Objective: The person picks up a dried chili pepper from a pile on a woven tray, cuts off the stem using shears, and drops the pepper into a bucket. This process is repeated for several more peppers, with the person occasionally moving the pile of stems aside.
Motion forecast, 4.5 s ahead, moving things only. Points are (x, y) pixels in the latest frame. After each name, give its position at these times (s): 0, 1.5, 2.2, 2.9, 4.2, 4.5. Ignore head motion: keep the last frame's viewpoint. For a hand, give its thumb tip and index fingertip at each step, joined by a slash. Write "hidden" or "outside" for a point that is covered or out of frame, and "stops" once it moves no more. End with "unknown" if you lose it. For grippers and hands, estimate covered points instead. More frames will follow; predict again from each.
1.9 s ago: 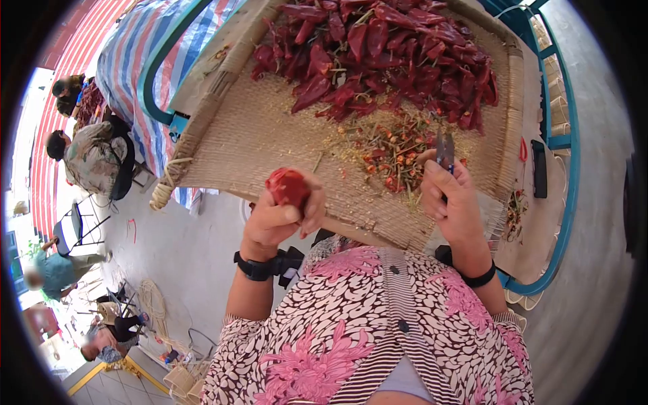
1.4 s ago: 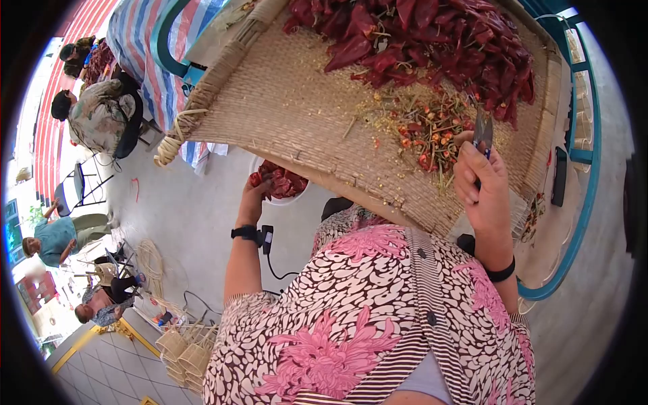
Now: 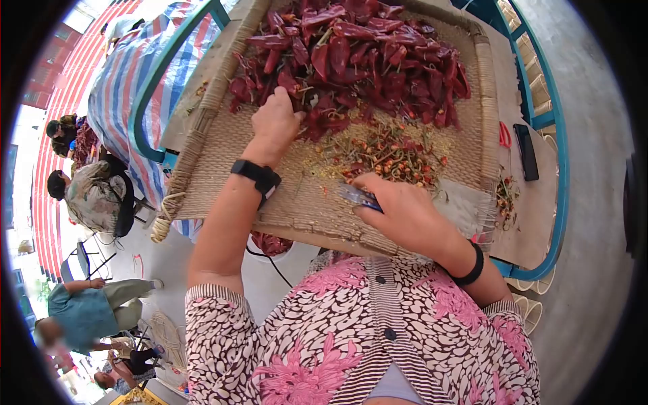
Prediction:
small blue-handled shears: (362, 198) (358, 178) (370, 188) (398, 165) (378, 172) (367, 176)
handful of dried red chilies: (294, 101) (335, 170) (343, 168) (347, 191) (312, 150) (319, 166)
left hand: (303, 115)/(282, 103) (332, 180)/(329, 172) (346, 180)/(341, 170) (348, 200)/(344, 190) (337, 157)/(330, 153) (343, 170)/(338, 167)
right hand: (364, 209)/(364, 188) (361, 190)/(364, 169) (379, 176)/(363, 189) (410, 147)/(376, 163) (374, 183)/(375, 162) (366, 190)/(367, 162)

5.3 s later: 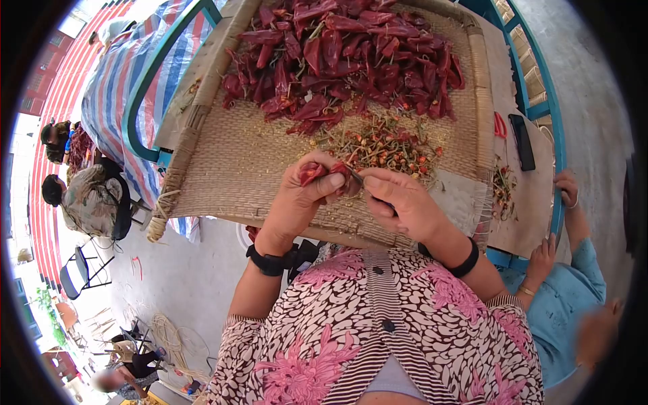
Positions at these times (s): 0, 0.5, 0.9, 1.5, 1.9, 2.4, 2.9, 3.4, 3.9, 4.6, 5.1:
small blue-handled shears: (361, 181) (384, 163) (388, 169) (385, 169) (382, 170) (393, 162) (397, 165) (388, 168) (378, 168) (385, 165) (380, 176)
handful of dried red chilies: (322, 173) (335, 186) (282, 131) (322, 108) (325, 135) (331, 154) (353, 181) (331, 158) (335, 163) (351, 166) (341, 167)
left hand: (341, 175)/(337, 172) (354, 195)/(351, 185) (306, 138)/(298, 122) (323, 117)/(328, 109) (325, 121)/(326, 113) (328, 147)/(331, 138) (364, 181)/(370, 155) (349, 155)/(349, 149) (356, 163)/(354, 156) (365, 165)/(364, 159) (355, 168)/(357, 159)
right hand: (371, 176)/(355, 184) (394, 151)/(371, 158) (394, 156)/(380, 169) (390, 155)/(370, 168) (392, 156)/(372, 174) (377, 169)/(376, 178) (390, 174)/(396, 187) (384, 177)/(389, 159) (377, 179)/(381, 159) (381, 171)/(386, 155) (393, 165)/(379, 182)

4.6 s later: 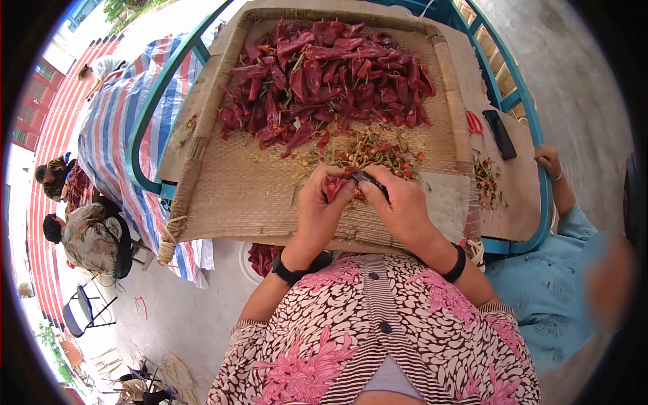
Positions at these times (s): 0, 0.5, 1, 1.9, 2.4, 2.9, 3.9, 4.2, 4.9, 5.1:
small blue-handled shears: (368, 179) (362, 190) (384, 188) (356, 181) (364, 191) (399, 169) (387, 187) (370, 182) (357, 177) (357, 184)
handful of dried red chilies: (335, 185) (325, 186) (330, 189) (322, 186) (327, 184) (323, 190) (264, 132) (276, 141) (319, 177) (323, 187)
left hand: (348, 183)/(347, 177) (338, 186)/(339, 177) (342, 187)/(342, 178) (339, 186)/(337, 180) (342, 185)/(342, 178) (342, 194)/(335, 182) (277, 144)/(266, 134) (288, 149)/(283, 130) (333, 184)/(316, 153) (329, 187)/(318, 158)
right hand: (364, 186)/(368, 170) (374, 178)/(362, 196) (389, 171)/(375, 189) (358, 192)/(364, 178) (372, 180)/(363, 196) (404, 158)/(391, 169) (384, 192)/(372, 193) (370, 185)/(361, 191) (363, 188)/(363, 170) (361, 193)/(361, 174)

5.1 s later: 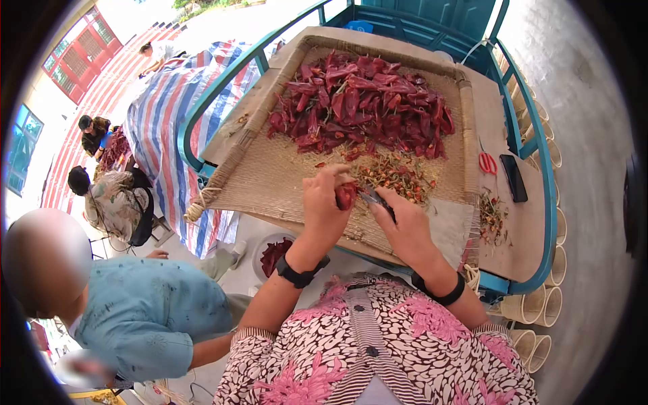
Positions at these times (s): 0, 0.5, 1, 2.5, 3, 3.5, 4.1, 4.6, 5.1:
small blue-handled shears: (375, 198) (368, 209) (378, 209) (402, 211) (398, 210) (394, 211) (384, 203) (376, 198) (385, 201)
handful of dried red chilies: (345, 195) (337, 210) (336, 207) (363, 210) (361, 218) (354, 210) (358, 209) (345, 194) (355, 190)
left hand: (350, 197)/(346, 168) (338, 208)/(333, 183) (360, 208)/(355, 195) (376, 208)/(373, 198) (374, 212)/(371, 204) (362, 207)/(364, 198) (365, 210)/(364, 198) (360, 195)/(355, 188) (364, 189)/(361, 184)
right hand: (376, 206)/(380, 191) (367, 218)/(368, 205) (377, 220)/(381, 201) (407, 201)/(398, 214) (402, 217)/(397, 214) (393, 219)/(394, 210) (384, 211)/(391, 196) (373, 205)/(378, 195) (393, 193)/(386, 207)

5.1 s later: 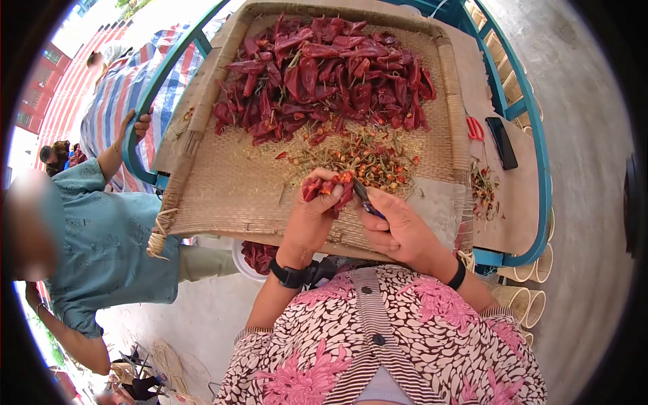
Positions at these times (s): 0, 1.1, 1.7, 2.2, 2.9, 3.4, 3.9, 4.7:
small blue-handled shears: (366, 200) (379, 190) (382, 201) (396, 191) (388, 202) (359, 205) (350, 205) (345, 210)
handful of dried red chilies: (328, 189) (218, 256) (246, 260) hidden hidden hidden hidden hidden
handful of dried red chilies: hidden hidden hidden hidden (280, 133) (315, 199) (320, 203) (318, 207)
left hand: (338, 188)/(334, 181) (225, 248)/(219, 243) (235, 258)/(220, 259) (262, 186)/(254, 172) (285, 144)/(277, 138) (305, 201)/(312, 187) (307, 201)/(314, 194) (305, 201)/(315, 198)
right hand: (375, 190)/(367, 207) (390, 179)/(371, 188) (387, 193)/(367, 193) (392, 188)/(378, 183) (390, 197)/(374, 200) (362, 217)/(359, 197) (352, 222)/(352, 195) (350, 223)/(346, 201)

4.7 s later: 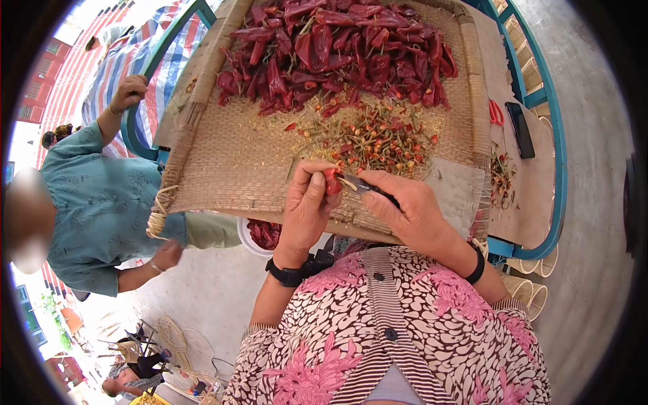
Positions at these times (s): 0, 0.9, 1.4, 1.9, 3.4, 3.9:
small blue-handled shears: (361, 185) (363, 186) (366, 181) (361, 185) (386, 171) (398, 169)
handful of dried red chilies: (331, 181) (337, 179) (342, 173) (344, 180) (295, 84) (291, 84)
left hand: (317, 174)/(328, 171) (320, 172)/(325, 169) (334, 178)/(338, 162) (335, 180)/(340, 171) (297, 93)/(296, 75) (304, 85)/(291, 91)
right hand: (366, 200)/(362, 176) (361, 197)/(359, 178) (368, 191)/(367, 173) (370, 195)/(361, 191) (382, 173)/(366, 175) (394, 171)/(379, 176)

